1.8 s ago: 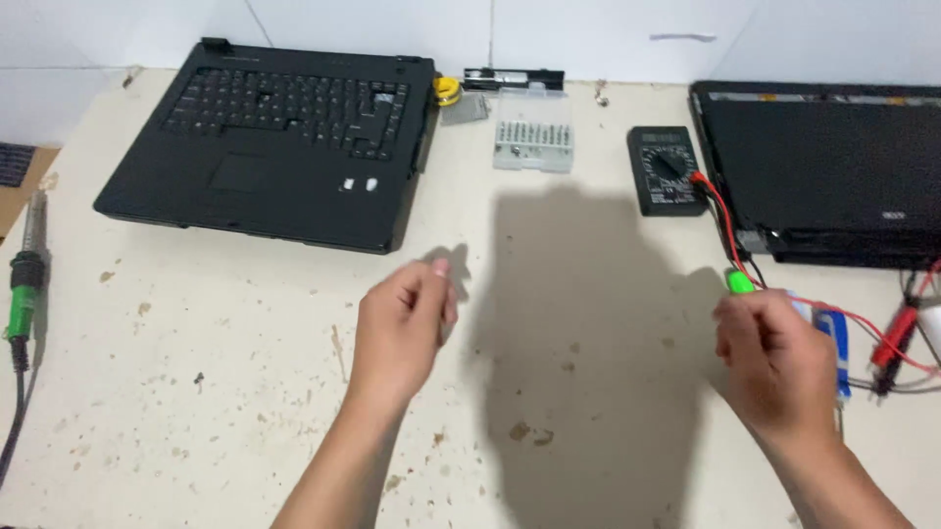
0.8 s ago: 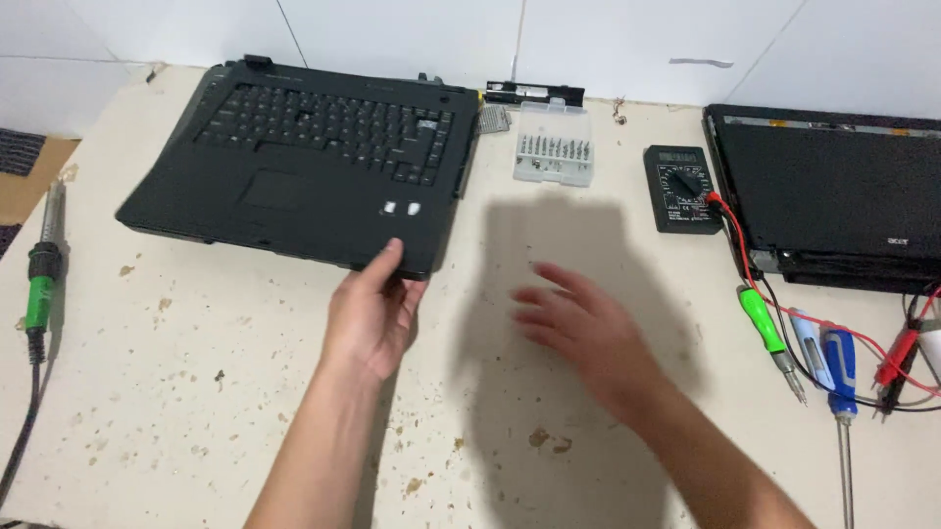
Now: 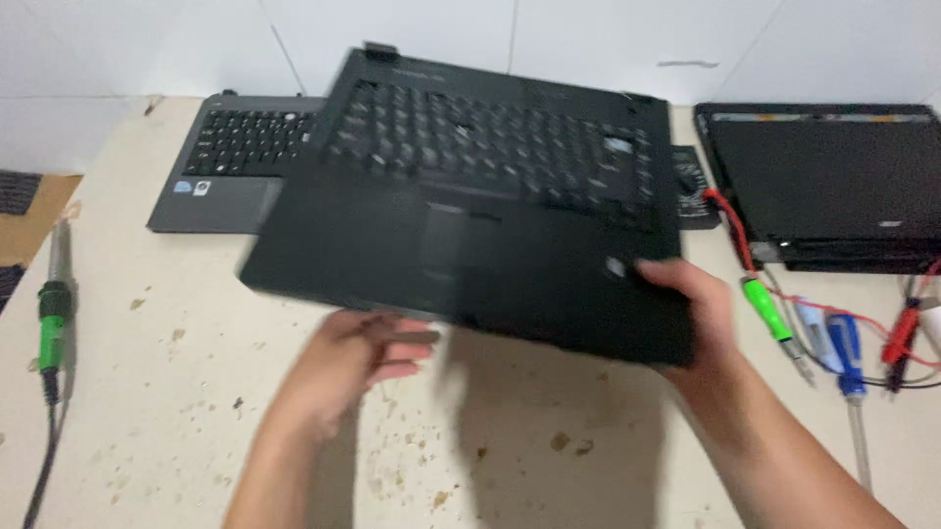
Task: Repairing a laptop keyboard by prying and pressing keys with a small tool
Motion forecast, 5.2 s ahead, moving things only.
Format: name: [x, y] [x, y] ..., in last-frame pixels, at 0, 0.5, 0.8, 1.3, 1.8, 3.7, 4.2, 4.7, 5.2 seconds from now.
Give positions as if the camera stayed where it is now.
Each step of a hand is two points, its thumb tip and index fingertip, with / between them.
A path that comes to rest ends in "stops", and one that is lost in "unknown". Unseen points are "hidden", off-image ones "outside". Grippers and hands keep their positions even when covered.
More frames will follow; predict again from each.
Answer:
black Inspiron laptop base: [478, 203] [596, 351] [594, 340] [596, 347] [607, 351] [627, 359] stops
white keyboard cleaning brush: [932, 326] [932, 326] [932, 326] [932, 326] [932, 326] [932, 326] [932, 326] outside outside
left hand: [395, 324]/[418, 322] [440, 291]/[448, 319] [438, 299]/[434, 330] [449, 314]/[428, 339] [457, 322]/[435, 326] [576, 279]/[546, 259] [665, 323]/[592, 161] [475, 325]/[425, 280] [469, 326]/[432, 291]
right hand: [651, 268]/[627, 277] [760, 384]/[731, 365] [751, 328]/[728, 309] [745, 359]/[723, 356] [749, 337]/[763, 370] [751, 324]/[763, 346] [786, 324]/[784, 337] outside outside

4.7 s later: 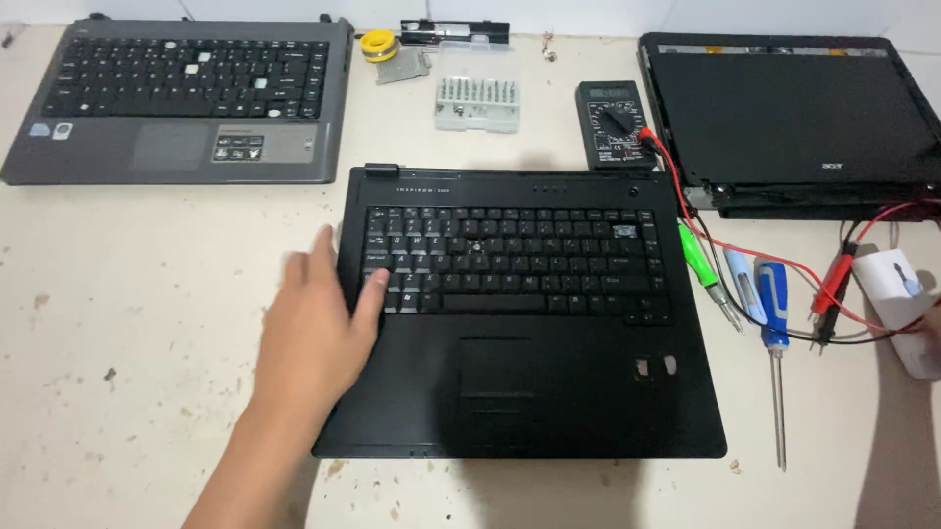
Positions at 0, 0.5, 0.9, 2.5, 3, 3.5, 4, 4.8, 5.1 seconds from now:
white keyboard cleaning brush: [904, 312] outside [912, 218] [508, 278] [515, 279] [515, 290] [560, 308] [651, 279] [712, 240]
left hand: [379, 277]/[326, 228] [375, 278]/[336, 241] [381, 275]/[350, 238] [505, 322]/[496, 275] [511, 320]/[496, 276] [499, 318]/[504, 285] [547, 350]/[544, 308] [557, 370]/[544, 296] [480, 322]/[481, 286]
right hand: [902, 277]/[921, 250] outside/[927, 256] [891, 273]/[871, 291] unknown

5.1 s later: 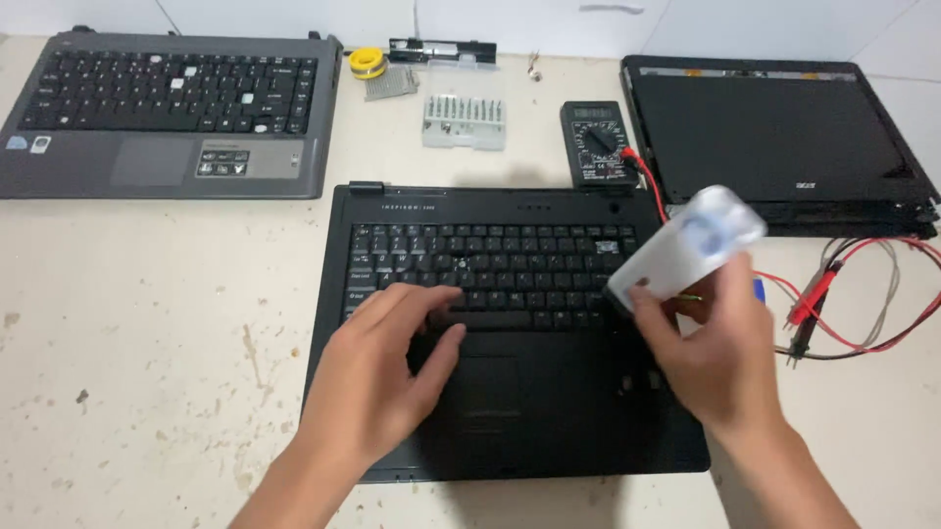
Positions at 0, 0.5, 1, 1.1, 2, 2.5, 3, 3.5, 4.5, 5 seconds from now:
white keyboard cleaning brush: [685, 250] [705, 259] [701, 264] [684, 272] [592, 346] [515, 417] [575, 394] [547, 409] [395, 137] [662, 137]
left hand: [457, 332]/[458, 295] [439, 327]/[440, 301] [437, 335]/[441, 312] [437, 336]/[441, 310] [445, 343]/[448, 312] [446, 346]/[452, 315] [447, 347]/[451, 315] [446, 347]/[450, 313] [432, 320]/[403, 254] [434, 320]/[405, 252]
right hand: [635, 300]/[683, 261] [650, 317]/[670, 291] [660, 317]/[684, 312] [653, 330]/[670, 310] [535, 395]/[541, 385] [506, 424]/[510, 357] [553, 423]/[560, 347] [514, 435]/[520, 381] [376, 187]/[406, 173] [611, 182]/[651, 152]

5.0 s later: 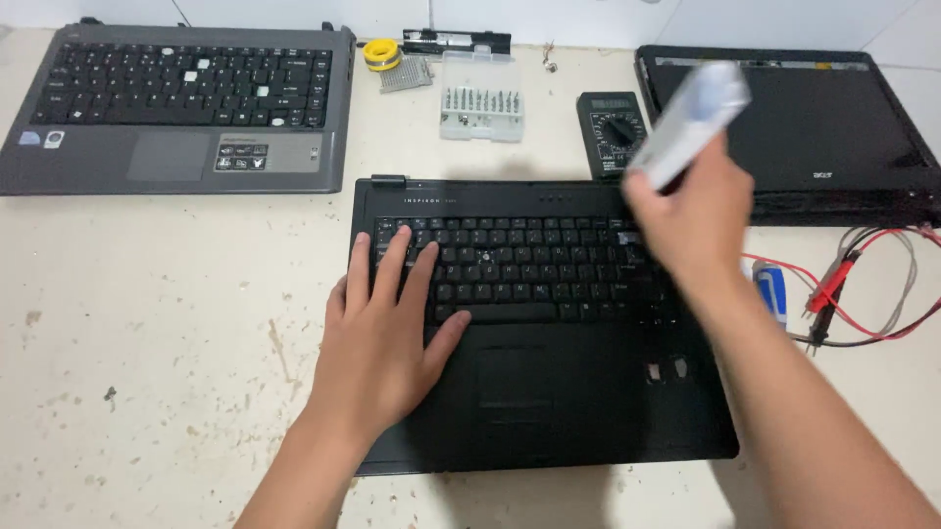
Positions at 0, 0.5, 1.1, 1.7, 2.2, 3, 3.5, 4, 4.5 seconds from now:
white keyboard cleaning brush: [685, 129] [418, 139] [749, 233] [758, 277] [746, 319] [696, 276] [703, 263] [694, 263] [701, 265]
right hand: [633, 175]/[674, 144] [407, 193]/[422, 153] [700, 285]/[721, 259] [710, 321]/[710, 299] [708, 366]/[691, 321] [653, 323]/[655, 287] [660, 319]/[671, 278] [648, 312]/[655, 279] [659, 317]/[683, 306]

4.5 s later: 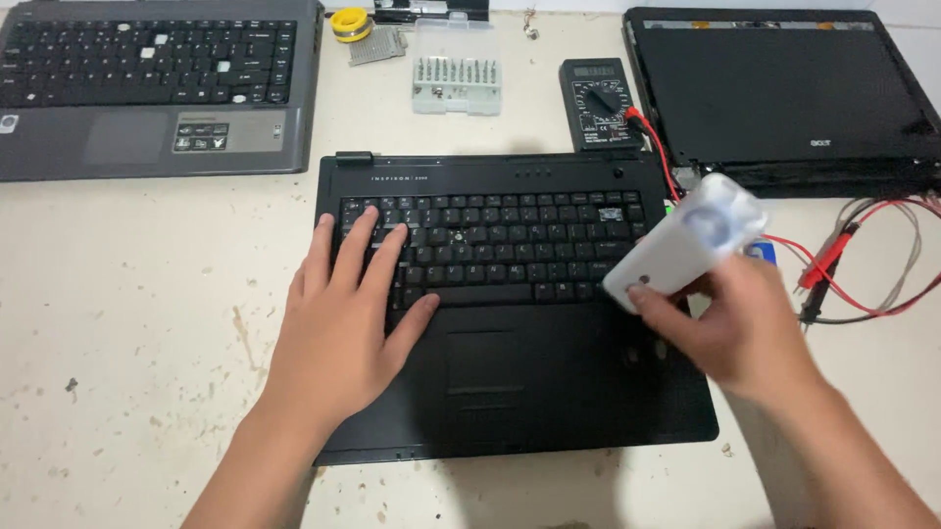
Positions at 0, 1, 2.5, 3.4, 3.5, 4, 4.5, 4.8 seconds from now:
white keyboard cleaning brush: [684, 245] [662, 257] [516, 358] [292, 207] [288, 202] [256, 191] [316, 206] [401, 239]
left hand: [433, 304]/[399, 230] [431, 303]/[400, 231] [536, 390]/[544, 332] [330, 253]/[291, 212] [331, 246]/[280, 205] [310, 224]/[222, 148] [359, 241]/[319, 177] [450, 275]/[385, 255]
right hand: [639, 300]/[664, 289] [619, 311]/[619, 277] [525, 394]/[512, 340] [589, 322]/[578, 287] [588, 321]/[577, 286] [585, 321]/[574, 288] [588, 322]/[577, 294] [588, 322]/[578, 295]

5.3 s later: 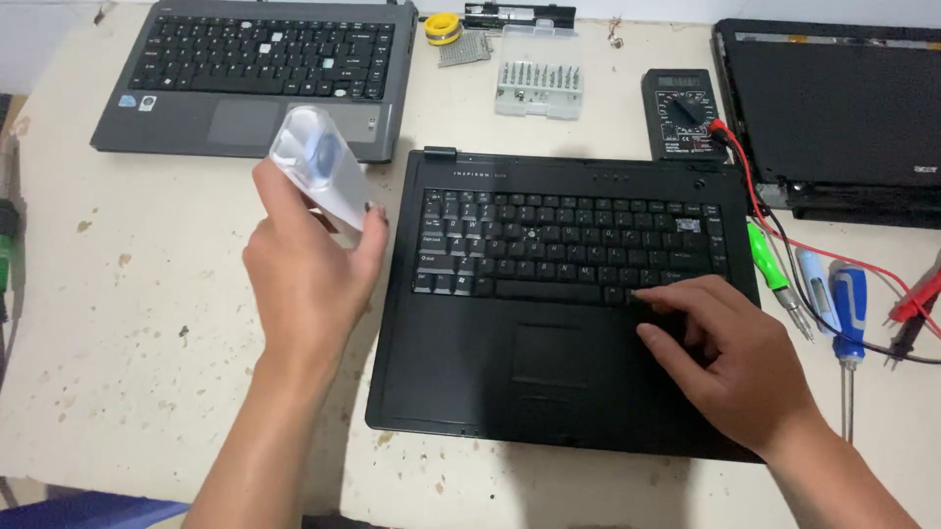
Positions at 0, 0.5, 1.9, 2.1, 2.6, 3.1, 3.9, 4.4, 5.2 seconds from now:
white keyboard cleaning brush: [324, 172] [379, 191] [375, 201] [332, 180] [304, 241] [414, 258] [585, 389] [631, 386] outside
left hand: [372, 211]/[305, 193] [443, 224]/[362, 192] [426, 229]/[355, 180] [390, 229]/[311, 171] [344, 286]/[309, 195] [416, 312]/[425, 214] [598, 422]/[578, 363] [602, 390]/[616, 338] [470, 290]/[457, 234]
right hand: [648, 332]/[640, 298] [648, 333]/[638, 294] [644, 333]/[638, 283] [649, 334]/[648, 274] [649, 336]/[667, 254] [646, 333]/[658, 256] [584, 425]/[565, 360] [590, 425]/[607, 333] outside

